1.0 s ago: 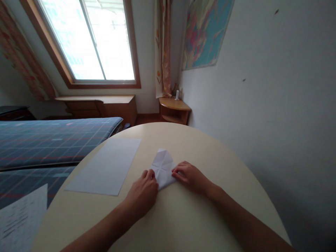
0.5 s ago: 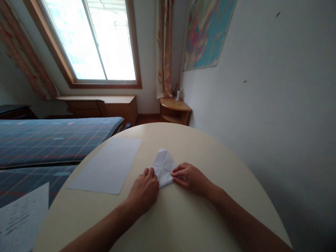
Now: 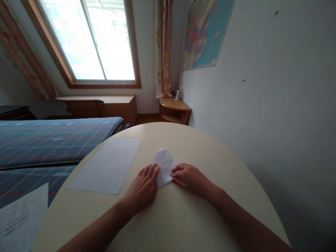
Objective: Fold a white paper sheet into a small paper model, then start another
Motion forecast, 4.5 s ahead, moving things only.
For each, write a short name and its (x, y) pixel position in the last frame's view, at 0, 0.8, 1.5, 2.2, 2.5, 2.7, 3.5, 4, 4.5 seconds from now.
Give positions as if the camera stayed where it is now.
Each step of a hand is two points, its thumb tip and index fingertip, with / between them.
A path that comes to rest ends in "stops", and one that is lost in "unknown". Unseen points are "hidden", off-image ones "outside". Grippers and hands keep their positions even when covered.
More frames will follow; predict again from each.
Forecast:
left hand: (153, 182)/(160, 171) (153, 184)/(163, 172) (157, 182)/(163, 171) (161, 183)/(165, 169) (160, 183)/(165, 170) (160, 184)/(165, 170) (160, 183)/(164, 170) (160, 183)/(164, 170) (158, 185)/(164, 170)

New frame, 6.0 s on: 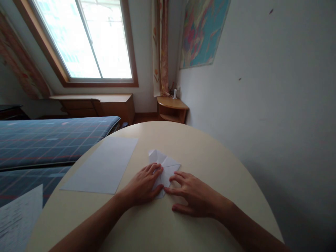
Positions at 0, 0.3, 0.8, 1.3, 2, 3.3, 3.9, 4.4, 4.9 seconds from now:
folded white paper model: (164, 172) (165, 172) (165, 172) (165, 171) (164, 171) (170, 184) (168, 179) (167, 179) (169, 184)
left hand: (161, 186)/(165, 170) (161, 186)/(164, 169) (162, 189)/(164, 169) (162, 189)/(164, 169) (162, 189)/(164, 169) (167, 201)/(174, 181) (165, 195)/(170, 179) (164, 193)/(171, 182) (165, 199)/(173, 187)
right hand: (172, 210)/(163, 190) (172, 212)/(163, 199) (172, 212)/(166, 194) (172, 201)/(174, 177) (178, 184)/(180, 166) (176, 180)/(169, 167) (176, 183)/(168, 174) (172, 186)/(169, 172) (168, 178)/(167, 166)

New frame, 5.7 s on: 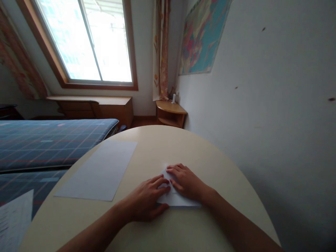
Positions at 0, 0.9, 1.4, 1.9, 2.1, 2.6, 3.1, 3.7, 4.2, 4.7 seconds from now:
folded white paper model: (171, 191) (172, 194) (166, 208) (167, 218) (168, 220) (169, 223) (169, 226) (168, 224) stops
left hand: (166, 208)/(173, 191) (166, 200)/(172, 185) (164, 177)/(166, 185) (165, 179)/(165, 186) (165, 181)/(164, 187) (165, 183)/(165, 191) (167, 186)/(166, 194) (169, 188)/(168, 200) (165, 202)/(172, 181) (164, 203)/(172, 184)
right hand: (171, 181)/(165, 172) (171, 176)/(169, 165) (167, 180)/(164, 176) (166, 184)/(163, 181) (166, 187)/(163, 182) (166, 183)/(164, 183) (167, 187)/(166, 185) (169, 187)/(168, 184) (169, 183)/(167, 181) (169, 187)/(167, 184)

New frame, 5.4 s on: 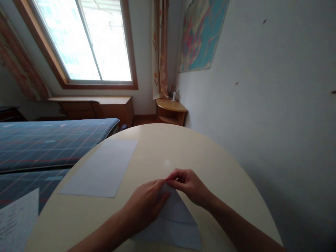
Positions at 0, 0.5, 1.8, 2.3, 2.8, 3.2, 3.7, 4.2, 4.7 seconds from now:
folded white paper model: (168, 218) (168, 219) (170, 219) (169, 216) (166, 210) (168, 195) (162, 184) stops
left hand: (167, 193)/(170, 188) (166, 187)/(166, 198) (169, 188)/(166, 199) (168, 186)/(164, 197) (165, 181)/(161, 191) (162, 179)/(162, 175) (154, 173)/(153, 167) (158, 201)/(161, 188) (150, 180)/(152, 184)
right hand: (167, 182)/(166, 182) (166, 183)/(165, 180) (165, 184)/(167, 184) (169, 175)/(166, 180) (167, 177)/(164, 178) (171, 170)/(170, 172) (169, 182)/(165, 176) (171, 194)/(167, 183) (173, 175)/(173, 178)

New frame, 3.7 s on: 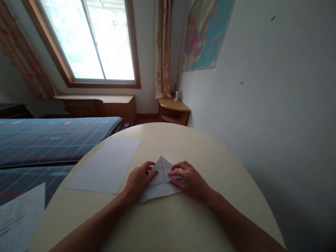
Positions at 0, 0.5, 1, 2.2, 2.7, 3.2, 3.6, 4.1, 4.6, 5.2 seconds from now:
folded white paper model: (164, 182) (165, 181) (163, 182) (161, 181) (164, 183) (167, 172) stops
left hand: (156, 171)/(155, 165) (160, 199)/(163, 187) (153, 178)/(154, 182) (147, 182)/(145, 177) (149, 186)/(161, 177) (166, 192)/(169, 174) (166, 188)/(158, 171) (167, 187)/(166, 172) (159, 183)/(165, 174) (165, 189)/(166, 179)
right hand: (171, 180)/(167, 174) (173, 193)/(169, 181) (176, 174)/(175, 177) (172, 178)/(170, 168) (173, 178)/(169, 177) (167, 186)/(166, 170) unknown

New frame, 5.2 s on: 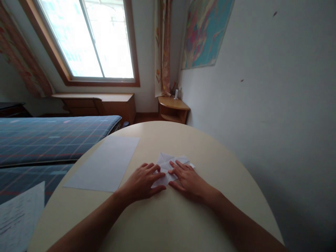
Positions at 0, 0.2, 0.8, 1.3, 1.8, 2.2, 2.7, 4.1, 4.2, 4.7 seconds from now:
folded white paper model: (168, 169) (169, 167) (170, 167) (172, 166) (173, 166) (173, 165) (166, 171) (163, 172) stops
left hand: (164, 187)/(166, 177) (166, 185)/(168, 174) (164, 183)/(165, 177) (162, 182)/(162, 179) (155, 176)/(153, 182) (154, 179)/(166, 173) (160, 178)/(165, 172) (159, 172)/(158, 167) (158, 171)/(157, 167) (156, 169)/(153, 161)
right hand: (170, 183)/(168, 172) (170, 181)/(168, 171) (170, 179)/(169, 170) (174, 175)/(173, 167) (175, 175)/(173, 167) (175, 175)/(174, 167) (166, 192)/(164, 175) (164, 200)/(166, 181) (164, 201)/(166, 181) (167, 197)/(172, 185)

